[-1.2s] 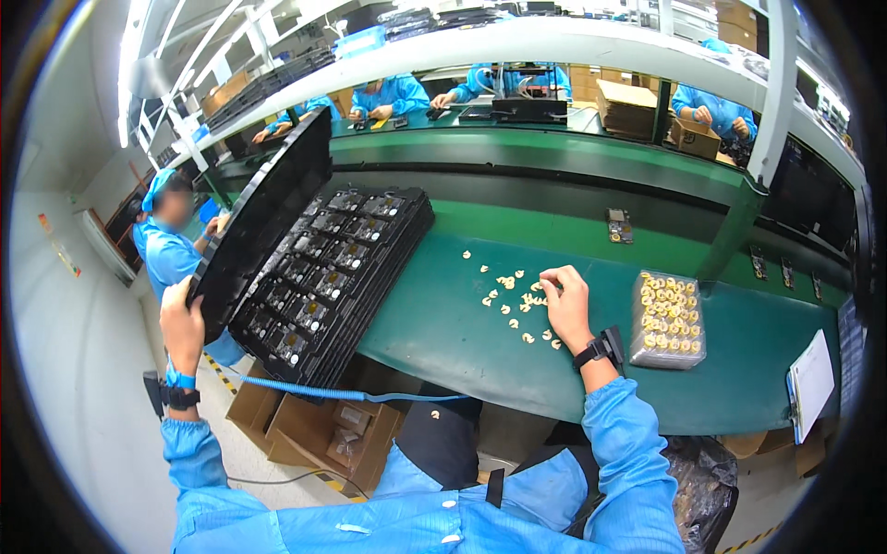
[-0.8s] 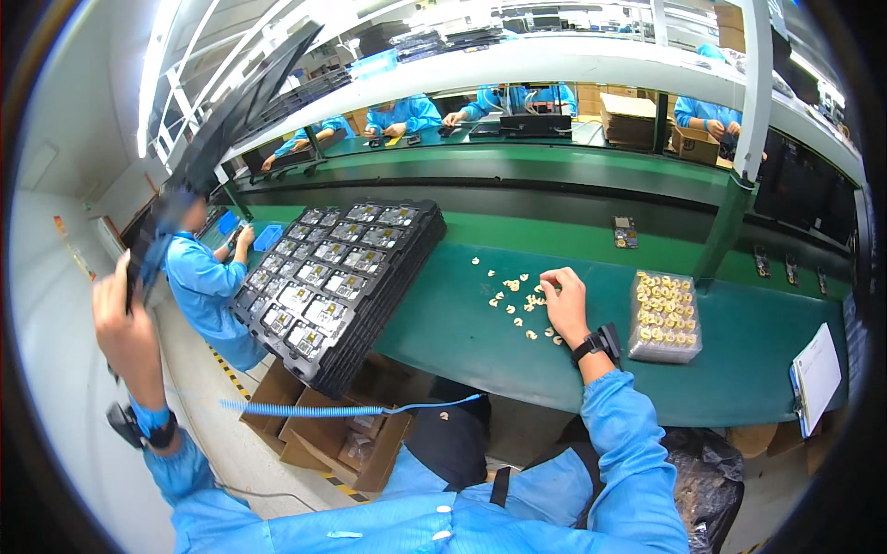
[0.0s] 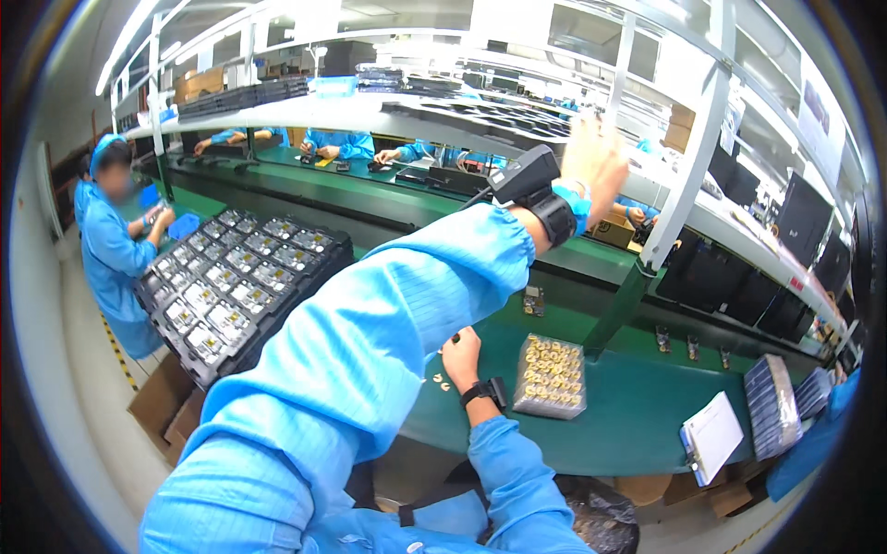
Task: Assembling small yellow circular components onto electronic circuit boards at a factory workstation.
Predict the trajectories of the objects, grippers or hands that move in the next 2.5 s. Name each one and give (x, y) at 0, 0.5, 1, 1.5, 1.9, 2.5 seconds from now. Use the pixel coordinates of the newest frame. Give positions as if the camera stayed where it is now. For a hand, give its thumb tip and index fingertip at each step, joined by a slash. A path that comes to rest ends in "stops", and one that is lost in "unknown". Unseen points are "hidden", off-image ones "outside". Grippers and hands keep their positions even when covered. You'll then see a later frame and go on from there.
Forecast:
empty black plastic tray: (488, 118) (520, 132) (487, 107) (554, 123) hidden hidden
left hand: (604, 168)/(608, 141) (484, 138)/(503, 119) (423, 104)/(446, 94) (534, 122)/(541, 117) (540, 118)/(553, 107) (450, 306)/(455, 307)
right hand: (446, 335)/(447, 332) (453, 336)/(454, 332) (453, 336)/(454, 331) (456, 338)/(457, 333) (452, 332)/(453, 329) (458, 309)/(459, 304)

